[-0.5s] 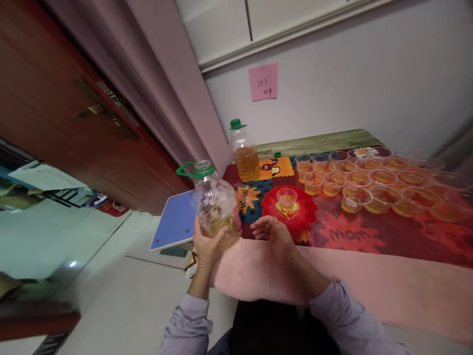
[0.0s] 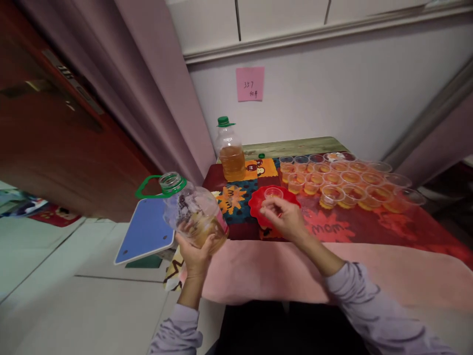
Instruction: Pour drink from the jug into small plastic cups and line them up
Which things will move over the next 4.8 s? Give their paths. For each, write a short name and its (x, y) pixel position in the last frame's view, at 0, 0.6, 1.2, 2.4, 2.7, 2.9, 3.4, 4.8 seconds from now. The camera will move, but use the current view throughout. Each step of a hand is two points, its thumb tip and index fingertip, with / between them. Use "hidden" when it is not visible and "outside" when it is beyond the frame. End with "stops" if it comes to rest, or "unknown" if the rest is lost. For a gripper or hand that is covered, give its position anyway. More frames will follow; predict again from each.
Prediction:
open clear plastic jug with green handle: (194, 214) (193, 213) (191, 212) (197, 212) (195, 211) (195, 212) (224, 211) (234, 208)
small clear plastic cup: (273, 196) (272, 197) (312, 194) stops
small clear plastic cup: hidden hidden hidden (241, 189) (274, 200) stops
left hand: (213, 232)/(187, 222) (214, 232)/(188, 222) (213, 230)/(188, 220) (214, 234)/(189, 224) (215, 233)/(189, 223) (214, 232)/(189, 223) (219, 238)/(198, 212) (220, 230)/(214, 202)
right hand: (259, 209)/(261, 209) (268, 199)/(275, 189) (306, 196)/(313, 187) (245, 192)/(245, 194) (278, 201)/(278, 203) (278, 204)/(277, 202) (244, 229)/(245, 210) (253, 222)/(244, 222)

